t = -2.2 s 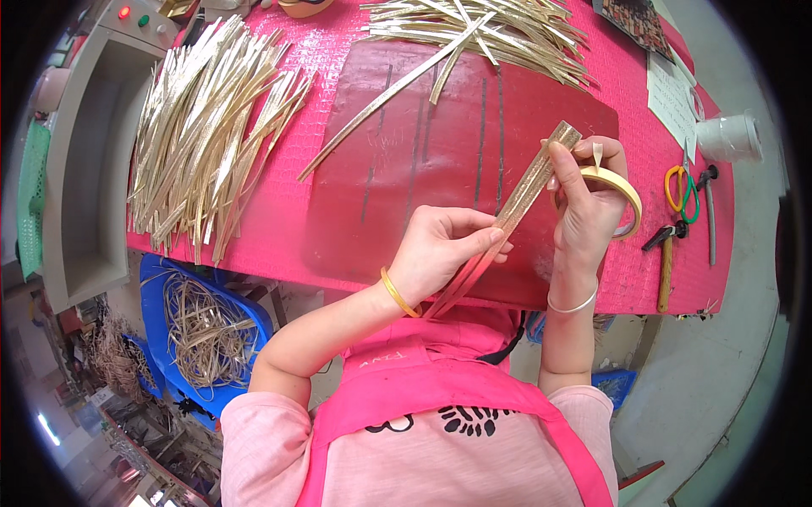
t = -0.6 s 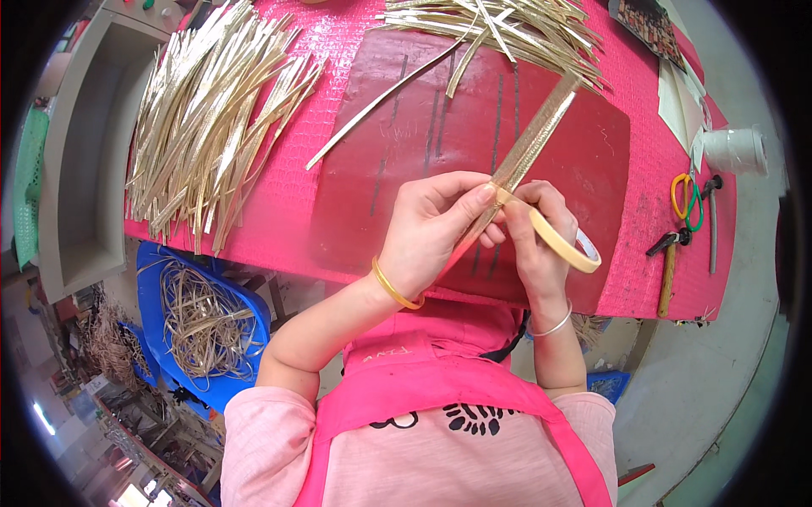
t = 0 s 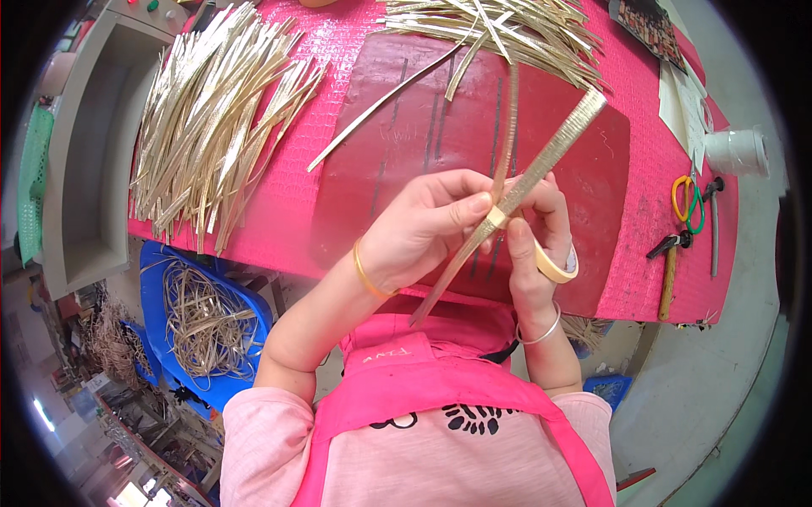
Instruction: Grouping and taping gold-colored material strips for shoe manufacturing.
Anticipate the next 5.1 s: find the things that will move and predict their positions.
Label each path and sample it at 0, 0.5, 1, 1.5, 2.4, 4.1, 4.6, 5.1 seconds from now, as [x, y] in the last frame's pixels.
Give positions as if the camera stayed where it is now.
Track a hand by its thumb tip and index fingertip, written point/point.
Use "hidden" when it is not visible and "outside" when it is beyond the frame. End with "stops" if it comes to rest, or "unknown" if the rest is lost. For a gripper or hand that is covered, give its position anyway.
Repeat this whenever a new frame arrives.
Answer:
roll of yellow tape: [553, 257] [557, 241] [575, 198] [606, 153] [620, 211] [555, 264] [537, 258] [518, 256]
pair of gold strips: [392, 93] [392, 93] [392, 93] [428, 49] [496, 241] [465, 216] [463, 218] [467, 233]
left hand: [485, 200]/[499, 193] [483, 200]/[486, 198] [212, 105]/[190, 82] [462, 34]/[457, 25] [497, 246]/[511, 248] [462, 217]/[470, 213] [457, 224]/[468, 217] [446, 220]/[478, 193]
right hand: [492, 220]/[515, 201] [492, 205]/[494, 204] [521, 179]/[521, 200] [528, 127]/[541, 119] [556, 180]/[575, 162] [505, 219]/[506, 231] [469, 220]/[476, 230] [466, 235]/[469, 215]

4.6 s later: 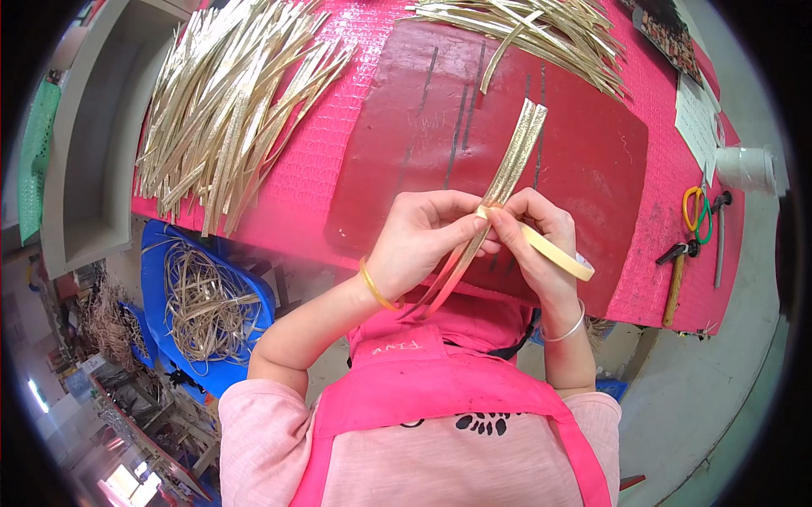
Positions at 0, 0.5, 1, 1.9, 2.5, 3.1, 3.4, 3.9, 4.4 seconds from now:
roll of yellow tape: [560, 255] [543, 251] [554, 259] [567, 221] [601, 268] [590, 213] [599, 223] [625, 227] [633, 220]
pair of gold strips: [486, 210] [492, 225] [493, 208] [318, 150] hidden hidden hidden hidden hidden
pair of gold strips: hidden hidden hidden hidden [518, 4] [488, 213] [494, 232] [535, 211] [538, 216]
left hand: [483, 215]/[493, 209] [478, 210]/[508, 185] [472, 186]/[485, 179] [316, 141]/[331, 145] [527, 8]/[522, 7] [494, 213]/[502, 216] [500, 249]/[505, 246] [550, 194]/[553, 199] [539, 217]/[550, 212]
right hand: [494, 212]/[500, 222] [492, 227]/[496, 206] [501, 221]/[516, 210] [492, 236]/[502, 237] [548, 234]/[556, 240] [543, 167]/[558, 168] [557, 172]/[573, 173] [571, 170]/[595, 171] [578, 162]/[600, 166]

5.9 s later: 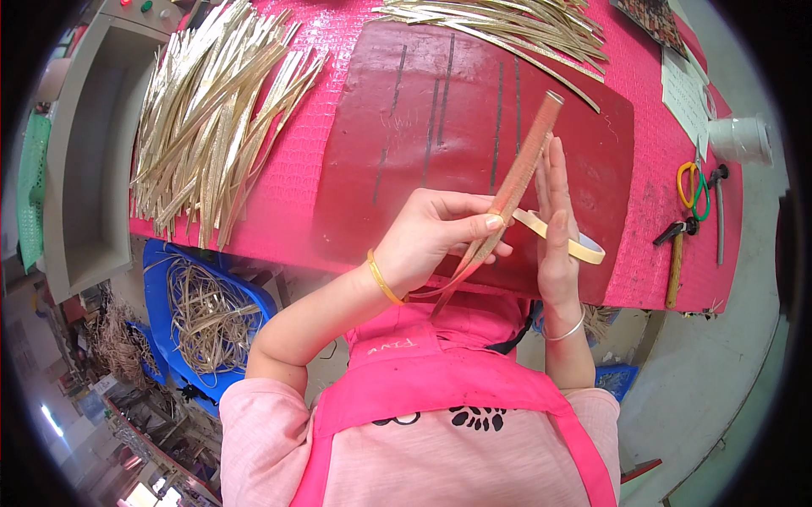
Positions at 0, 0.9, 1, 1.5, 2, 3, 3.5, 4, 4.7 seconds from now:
roll of yellow tape: [571, 242] [569, 247] [570, 244] [551, 244] [556, 256] [627, 134] [623, 145] [675, 176] [634, 216]
pair of gold strips: [499, 215] [499, 206] [495, 211] [499, 221] [502, 222] [191, 103] hidden hidden hidden
pair of gold strips: hidden hidden hidden hidden hidden hidden [522, 21] [557, 92] [514, 241]
pair of gold strips: [530, 60] [530, 60] [530, 60] [530, 60] [530, 60] [528, 55] [556, 80] [556, 111] [499, 99]
left hand: [498, 210]/[506, 212] [499, 209]/[510, 204] [497, 217]/[507, 211] [483, 205]/[509, 172] [491, 212]/[512, 199] [197, 95]/[174, 70] [536, 32]/[539, 31] [556, 84]/[561, 80] [518, 242]/[523, 230]
right hand: [575, 212]/[558, 142] [511, 203]/[517, 208] [508, 207]/[513, 212] [500, 208]/[505, 198] [501, 216]/[513, 207] [584, 97]/[592, 93] [598, 117]/[601, 111] [650, 122]/[663, 119] [604, 168]/[620, 163]

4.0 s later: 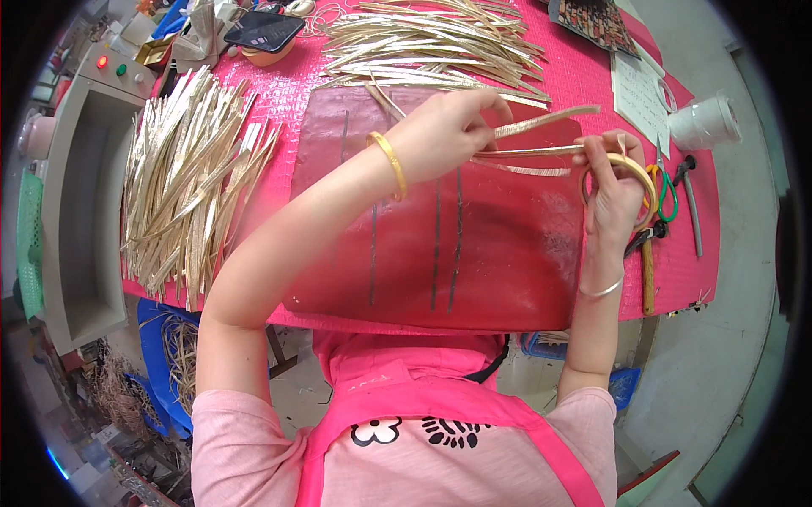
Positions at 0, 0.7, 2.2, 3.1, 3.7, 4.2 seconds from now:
roll of yellow tape: [622, 191] [578, 244] [622, 237] [535, 284] [524, 285] [508, 277]
pair of gold strips: [488, 134] [456, 289] [488, 263] [472, 258] [455, 245] [450, 254]
pair of gold strips: [488, 155] [430, 151] stops
left hand: [485, 127]/[492, 121] [458, 291]/[468, 275] [492, 260]/[501, 250] [470, 259]/[482, 255] [448, 248]/[458, 241] [443, 261]/[457, 250]
right hand: [588, 142]/[603, 134] [539, 203]/[558, 194] [557, 183]/[582, 181] [515, 263]/[518, 173] [465, 241]/[469, 251] [452, 238]/[458, 245]

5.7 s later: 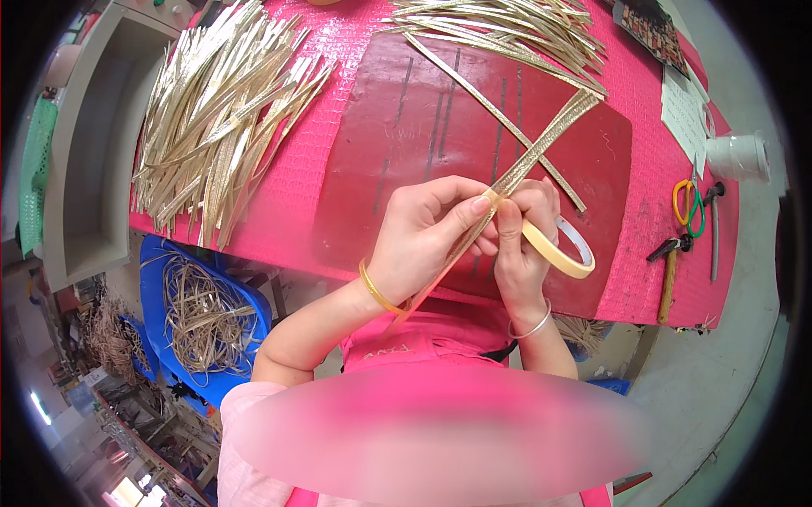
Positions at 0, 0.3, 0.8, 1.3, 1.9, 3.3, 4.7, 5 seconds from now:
roll of yellow tape: [560, 248] [567, 233] [560, 212] [609, 224] [663, 159] [636, 185] [570, 244] [576, 250]
pair of gold strips: [492, 199] [485, 234] [469, 189] [329, 135] hidden hidden hidden hidden
pair of gold strips: [500, 115] [500, 115] [500, 115] [500, 115] [548, 156] [521, 223] [492, 209] [478, 193]
left hand: [489, 201]/[499, 204] [478, 230]/[482, 238] [458, 193]/[470, 197] [333, 131]/[340, 140] [540, 174]/[547, 165] [515, 228]/[527, 226] [496, 211]/[504, 208] [483, 190]/[492, 189]
right hand: [496, 201]/[499, 211] [489, 242]/[497, 243] [484, 192]/[512, 184] [559, 185]/[583, 174] [618, 126]/[629, 126] [559, 170]/[581, 151] [531, 219]/[542, 152] [522, 201]/[522, 216]

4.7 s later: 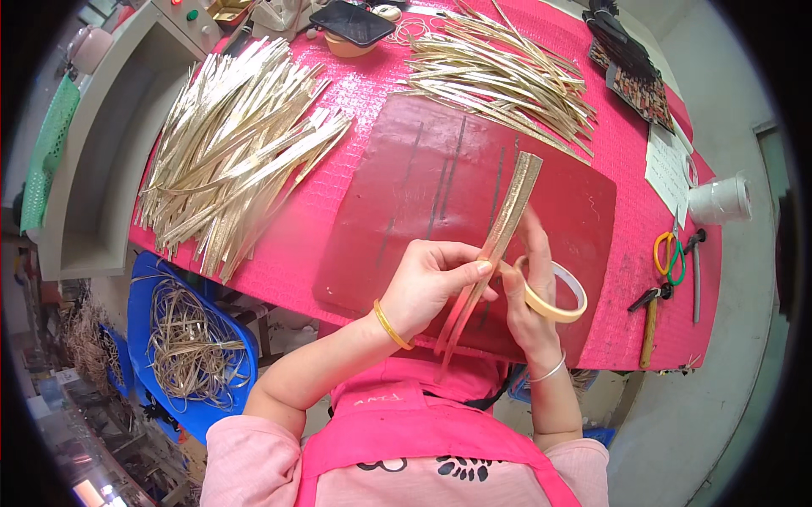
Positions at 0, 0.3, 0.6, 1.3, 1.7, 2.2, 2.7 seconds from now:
roll of yellow tape: [554, 292] [559, 298] [541, 282] [523, 279] [530, 299] [531, 289] [569, 255]
pair of gold strips: [487, 261] [474, 245] [470, 244] [474, 258] [465, 252] [467, 262] [258, 154]
left hand: [490, 263]/[497, 261] [479, 244]/[487, 243] [478, 247]/[488, 243] [465, 249]/[494, 233] [454, 239]/[466, 228] [467, 257]/[476, 250] [257, 153]/[264, 149]
right hand: [521, 270]/[533, 211] [513, 255]/[512, 268] [489, 247]/[487, 258] [486, 252]/[485, 240] [485, 256]/[493, 251] [478, 256]/[484, 252] [516, 238]/[522, 251]

